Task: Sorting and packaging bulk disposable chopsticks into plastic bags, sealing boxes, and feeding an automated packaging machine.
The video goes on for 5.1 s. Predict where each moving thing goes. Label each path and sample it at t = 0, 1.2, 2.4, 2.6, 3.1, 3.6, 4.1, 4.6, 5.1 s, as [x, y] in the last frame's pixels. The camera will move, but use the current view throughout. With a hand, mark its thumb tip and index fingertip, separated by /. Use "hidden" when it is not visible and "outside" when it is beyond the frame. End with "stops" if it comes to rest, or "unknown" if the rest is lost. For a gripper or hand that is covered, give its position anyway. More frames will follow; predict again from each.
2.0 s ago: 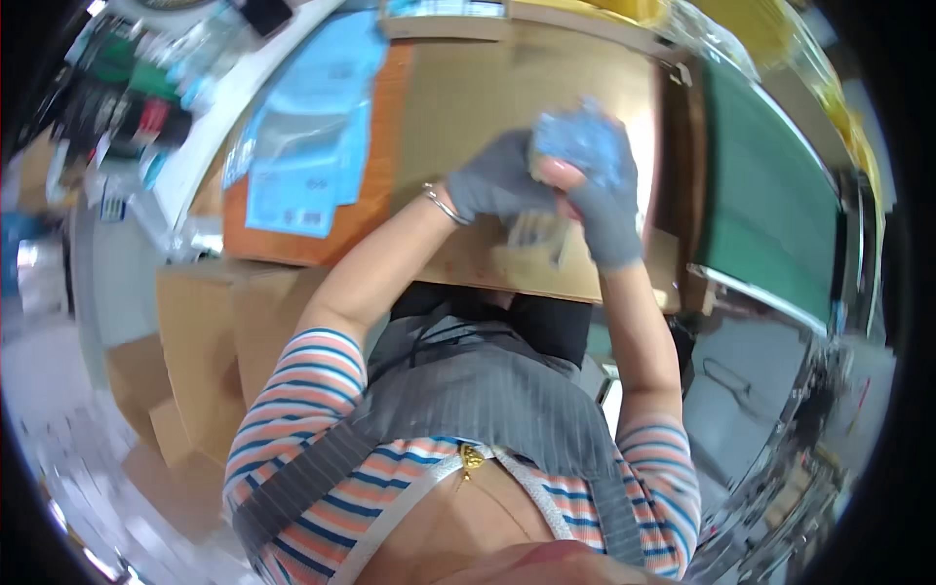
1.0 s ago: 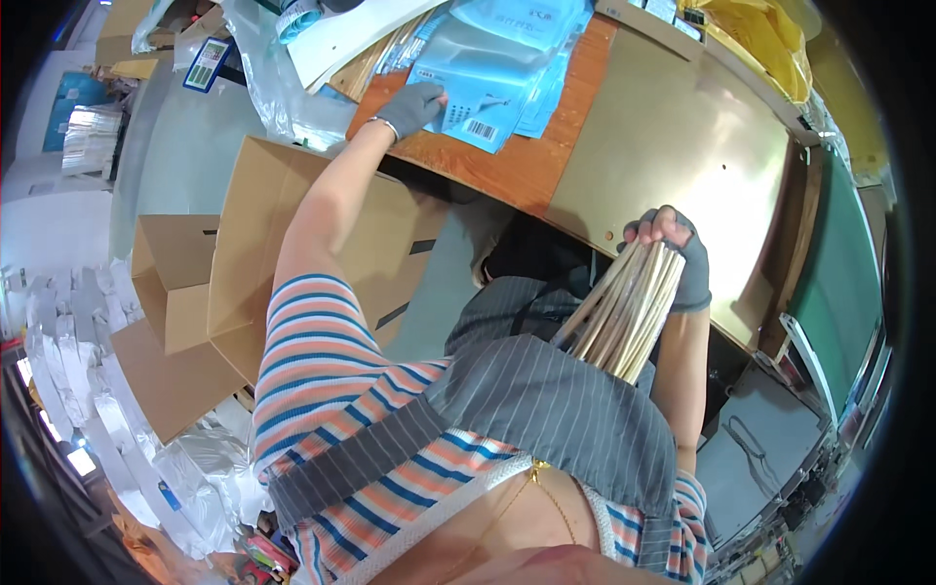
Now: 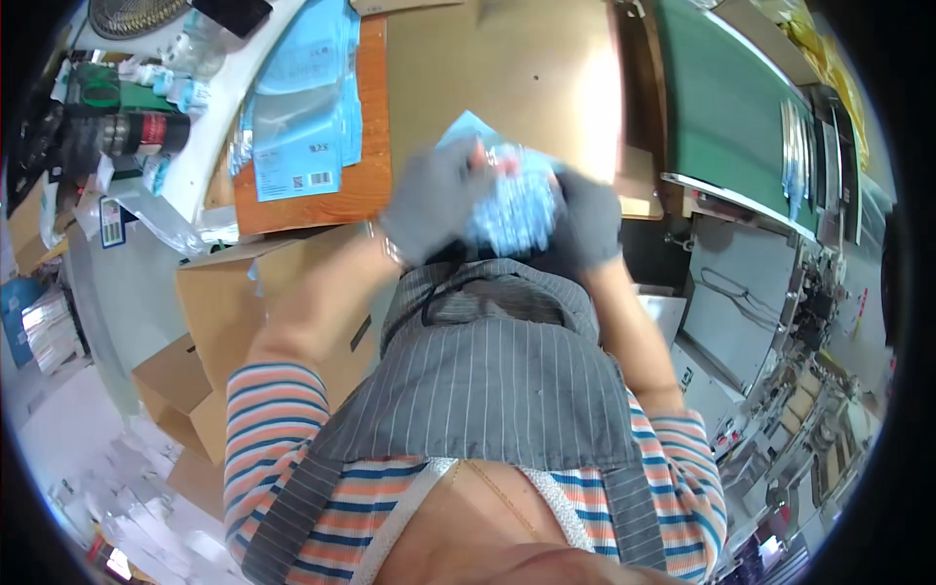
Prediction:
left hand: [504, 177]/[475, 184] [783, 375]/[769, 368] unknown
right hand: [538, 195]/[544, 198] [753, 492]/[763, 465] unknown

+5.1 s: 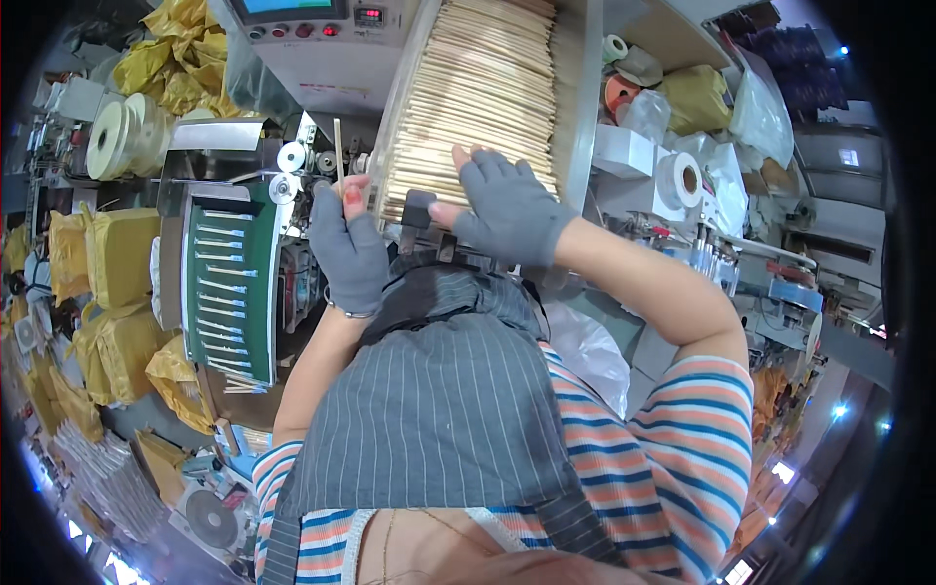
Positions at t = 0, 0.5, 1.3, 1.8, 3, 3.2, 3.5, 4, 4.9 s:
bare bamboo chopstick: [342, 178] [338, 183] [329, 194] hidden [335, 183] [333, 184] [333, 180] [333, 183] [283, 181]
right hand: [443, 214]/[466, 145] [456, 206]/[425, 116] [451, 20]/[474, 18] [557, 79]/[546, 64] [522, 96]/[520, 91] [520, 90]/[518, 85] [522, 92]/[524, 89] [520, 93]/[519, 87] [530, 98]/[530, 97]

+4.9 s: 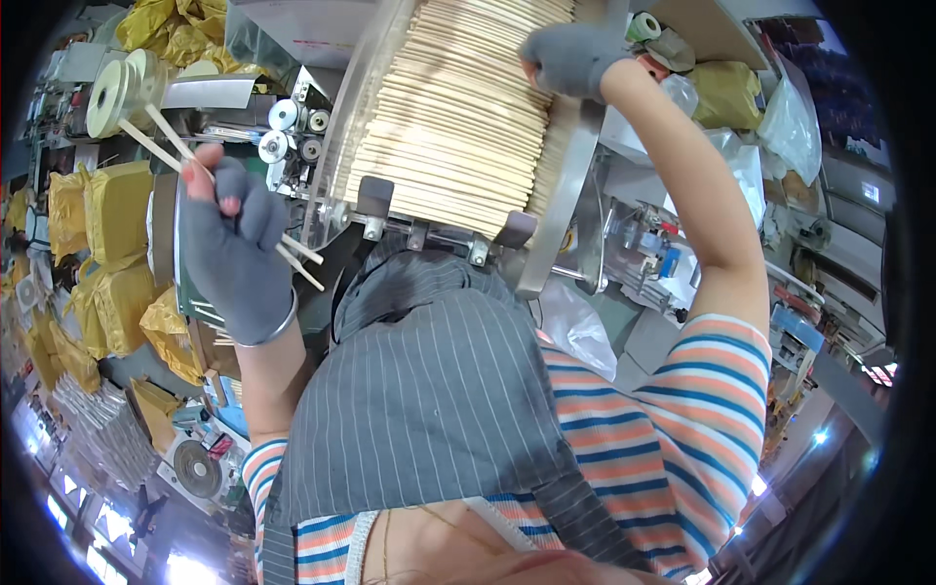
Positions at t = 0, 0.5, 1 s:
bare bamboo chopstick: [219, 187] [233, 208] [215, 229]
bare bamboo chopstick: [234, 197] [246, 214] [228, 236]
left hand: [186, 170]/[223, 145] [207, 190]/[239, 171] [192, 207]/[224, 175]

